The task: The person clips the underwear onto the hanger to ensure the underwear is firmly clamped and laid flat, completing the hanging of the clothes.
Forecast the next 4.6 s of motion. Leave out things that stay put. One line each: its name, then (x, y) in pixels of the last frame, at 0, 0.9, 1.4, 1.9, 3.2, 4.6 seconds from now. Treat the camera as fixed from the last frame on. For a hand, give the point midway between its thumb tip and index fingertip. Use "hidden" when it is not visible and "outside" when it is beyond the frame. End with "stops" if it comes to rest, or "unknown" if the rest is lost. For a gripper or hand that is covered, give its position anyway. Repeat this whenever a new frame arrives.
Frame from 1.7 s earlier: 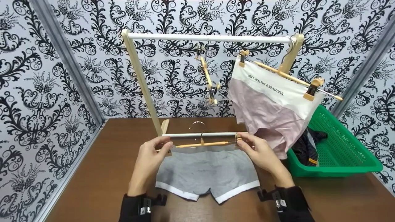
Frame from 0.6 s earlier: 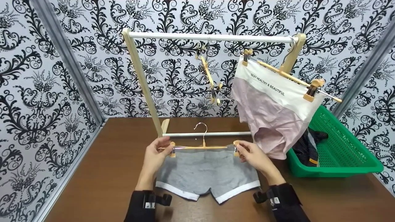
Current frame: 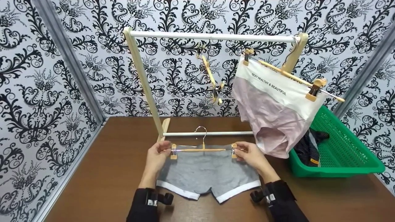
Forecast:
wooden clip hanger: (204, 150) (207, 143) (208, 143) (208, 143) (211, 143) (215, 143)
left hand: (172, 148) (183, 144) (184, 149) (185, 150) (178, 149) (177, 149)
right hand: (236, 149) (238, 143) (237, 145) (238, 146) (186, 141) (182, 140)

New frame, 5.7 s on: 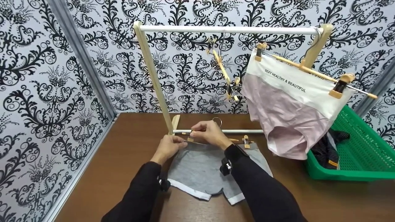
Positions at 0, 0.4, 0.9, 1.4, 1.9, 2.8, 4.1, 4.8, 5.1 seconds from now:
gray boxer briefs with white trim: (215, 169) (215, 169) (214, 169) (217, 169) (217, 169) (217, 171) (232, 171) stops
left hand: (187, 146) (188, 143) (187, 144) (183, 142) (184, 138) (188, 149) (245, 147) (245, 146) (245, 144)
right hand: (192, 134) (192, 136) (190, 135) (200, 134) (194, 147) (198, 152) (254, 151) (254, 148) (249, 150)

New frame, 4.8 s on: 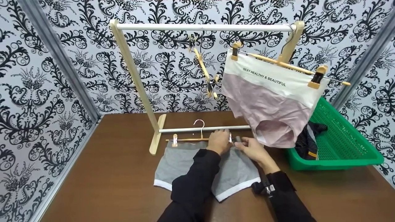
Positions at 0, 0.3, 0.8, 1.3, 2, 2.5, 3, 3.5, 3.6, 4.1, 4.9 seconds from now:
left hand: (231, 142) (230, 140) (231, 137) (233, 136) (232, 135) (231, 132) (232, 129) stops

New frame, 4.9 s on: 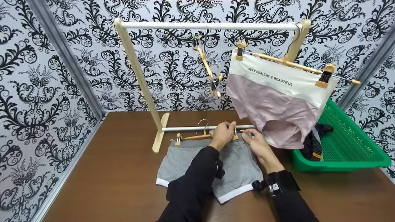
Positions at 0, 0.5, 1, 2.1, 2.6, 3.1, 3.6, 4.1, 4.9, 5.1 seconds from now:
wooden clip hanger: (205, 136) (205, 138) (206, 140) (207, 140) (207, 141) (208, 141) (203, 133) (203, 127) (198, 121) (195, 122)
gray boxer briefs with white trim: (225, 166) (223, 167) (222, 168) (212, 169) (212, 169) (213, 171) (209, 166) (211, 164) (206, 159) (201, 158)
left hand: (235, 127) (236, 130) (234, 135) (206, 141) (205, 139) (203, 141) (199, 135) (202, 124) (194, 113) (190, 111)
right hand: (244, 136) (245, 135) (243, 137) (234, 146) (234, 150) (238, 140) (231, 138) (230, 133) (216, 139) (211, 142)

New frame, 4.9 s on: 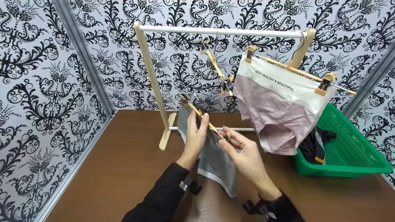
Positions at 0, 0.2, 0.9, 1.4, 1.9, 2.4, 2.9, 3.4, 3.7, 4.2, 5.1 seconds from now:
wooden clip hanger: (205, 120) (202, 121) (193, 115) (180, 89) (167, 67) (161, 62) (159, 63) (156, 63) (159, 64) (157, 63) (153, 65)
gray boxer briefs with white trim: (211, 157) (207, 155) (199, 160) (188, 149) (174, 129) (169, 123) (166, 121) (165, 120) (167, 122) (160, 109) (155, 99)
left hand: (202, 113) (198, 110) (186, 101) (173, 73) (159, 55) (161, 57) (159, 62) (156, 61) (158, 61) (146, 70) (201, 115)
right hand: (222, 137) (218, 140) (201, 143) (185, 119) (172, 91) (165, 79) (162, 79) (160, 81) (161, 83) (172, 91) (267, 132)

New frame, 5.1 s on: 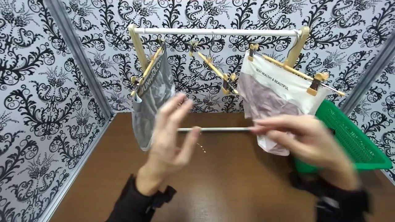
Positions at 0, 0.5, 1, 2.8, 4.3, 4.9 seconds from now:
black striped underwear: (312, 143) (312, 143) (312, 143) hidden (225, 158) (216, 158)
left hand: (197, 117) (287, 164) (314, 172) (307, 164) (239, 150) (226, 139)
right hand: (264, 131) (310, 128) (315, 118) unknown

